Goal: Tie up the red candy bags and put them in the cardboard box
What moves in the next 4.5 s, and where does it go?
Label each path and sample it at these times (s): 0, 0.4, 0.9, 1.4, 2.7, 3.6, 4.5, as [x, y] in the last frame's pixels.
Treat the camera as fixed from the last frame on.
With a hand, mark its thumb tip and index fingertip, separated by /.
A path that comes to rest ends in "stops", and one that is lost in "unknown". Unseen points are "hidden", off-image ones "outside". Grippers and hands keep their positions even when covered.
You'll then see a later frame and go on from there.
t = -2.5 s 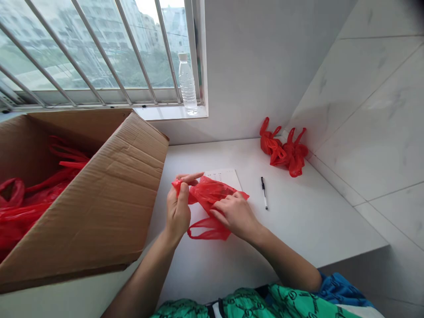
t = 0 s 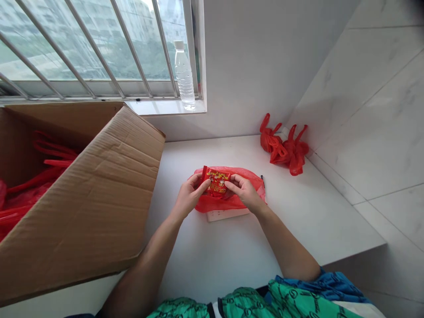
red and gold snack packet: [217, 181] [203, 177] [212, 189] hidden [211, 200] stops
small red candy with white circle: hidden hidden hidden hidden [220, 185] [219, 181] [223, 193]
left hand: [210, 178]/[212, 175] [200, 177]/[202, 169] [210, 187]/[214, 179] [220, 185]/[219, 182] [213, 179]/[212, 182] [214, 179]/[213, 181] [221, 187]/[224, 178]
right hand: [225, 182]/[223, 183] [231, 187]/[224, 183] [231, 187]/[224, 183] [230, 181]/[225, 180] [230, 185]/[229, 183] [225, 183]/[221, 188] [242, 186]/[234, 179]

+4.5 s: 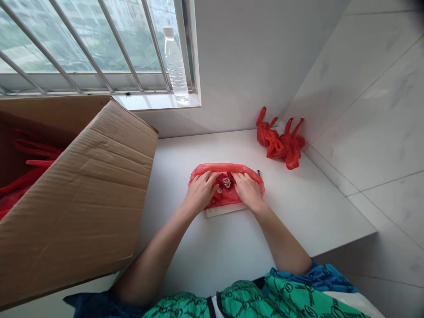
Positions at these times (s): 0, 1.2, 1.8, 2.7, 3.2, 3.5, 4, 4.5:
red plastic candy bag: [225, 185] [225, 185] [225, 185] [226, 188] [225, 193] [235, 188] [238, 204] hidden
small black wrapped candy: hidden [210, 192] [213, 193] [228, 184] [228, 184] hidden hidden hidden
left hand: [217, 184]/[220, 174] [208, 182]/[213, 181] [200, 178]/[206, 180] [195, 196]/[194, 191] [190, 204]/[190, 195] [187, 181]/[183, 173] [170, 157]/[146, 143] [227, 179]/[230, 154]
right hand: [238, 182]/[231, 175] [215, 191]/[215, 195] [217, 192]/[219, 195] [255, 204]/[257, 195] [268, 189]/[270, 190] [277, 165]/[278, 168] [280, 131]/[276, 119] [208, 176]/[201, 170]

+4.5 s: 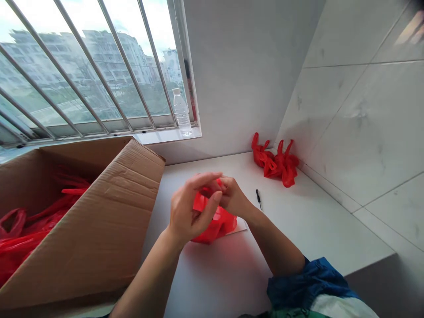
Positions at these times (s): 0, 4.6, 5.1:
red plastic candy bag: [213, 219] [197, 221] [197, 218]
left hand: [215, 193]/[213, 175] [196, 194]/[208, 186] unknown

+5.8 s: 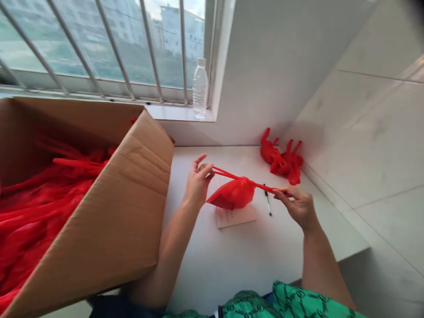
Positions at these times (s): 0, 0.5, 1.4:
left hand: [214, 165]/[205, 156] [219, 175]/[215, 171] [224, 204]/[232, 188]
right hand: [275, 193]/[274, 196] [257, 198]/[257, 182] [230, 204]/[230, 185]

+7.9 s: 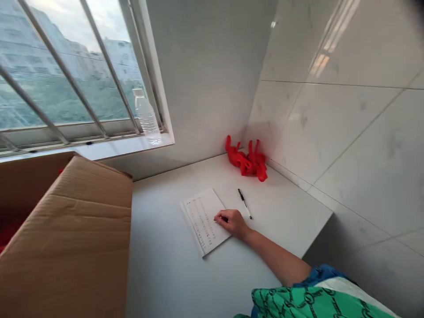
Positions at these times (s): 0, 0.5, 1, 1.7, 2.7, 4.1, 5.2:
red plastic candy bag: [233, 155] [238, 155] [225, 170] [208, 220] stops
right hand: [215, 218]/[215, 223] [224, 162]/[224, 158] [232, 158]/[226, 160] [213, 223]/[214, 215] [222, 204]/[221, 208] [207, 222]/[205, 204] [207, 222]/[206, 204]

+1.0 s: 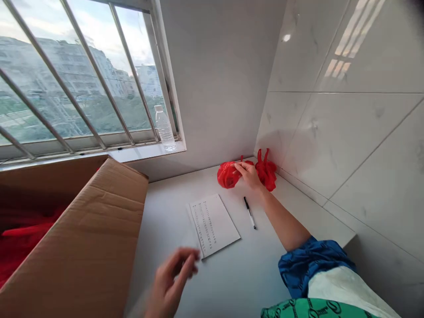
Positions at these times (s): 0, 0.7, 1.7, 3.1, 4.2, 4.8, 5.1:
red plastic candy bag: [229, 175] [209, 221] stops
left hand: [194, 259]/[200, 261] [200, 221]/[198, 224] [202, 228]/[201, 218] [212, 229]/[209, 211] stops
right hand: [236, 164]/[231, 166] [215, 225]/[217, 218] [224, 207]/[224, 212] [209, 224]/[209, 206] [209, 224]/[210, 207] [209, 224]/[210, 207] [212, 220]/[210, 206]

